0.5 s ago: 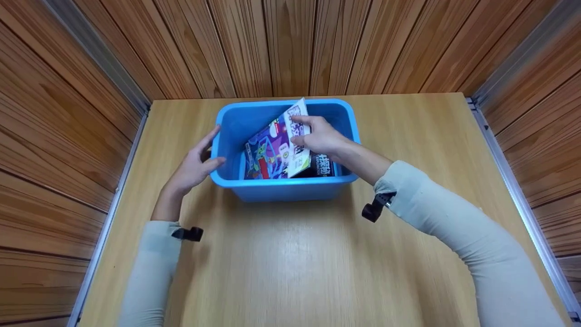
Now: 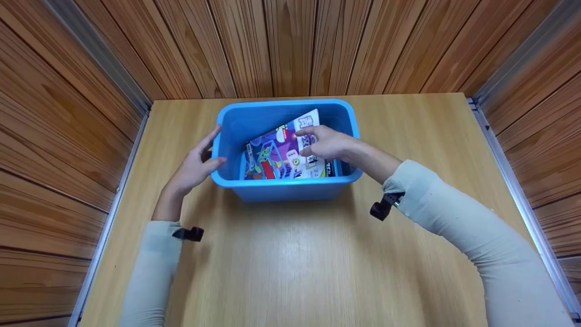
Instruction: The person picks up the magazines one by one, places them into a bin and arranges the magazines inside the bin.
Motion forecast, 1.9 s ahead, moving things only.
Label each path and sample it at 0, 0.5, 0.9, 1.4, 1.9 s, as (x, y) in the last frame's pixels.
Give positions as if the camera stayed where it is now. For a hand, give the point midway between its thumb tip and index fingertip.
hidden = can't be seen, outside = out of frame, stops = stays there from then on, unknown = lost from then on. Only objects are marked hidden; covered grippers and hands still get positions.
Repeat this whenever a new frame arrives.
right hand: (301, 143) (311, 149) (313, 149) (309, 147) (324, 135)

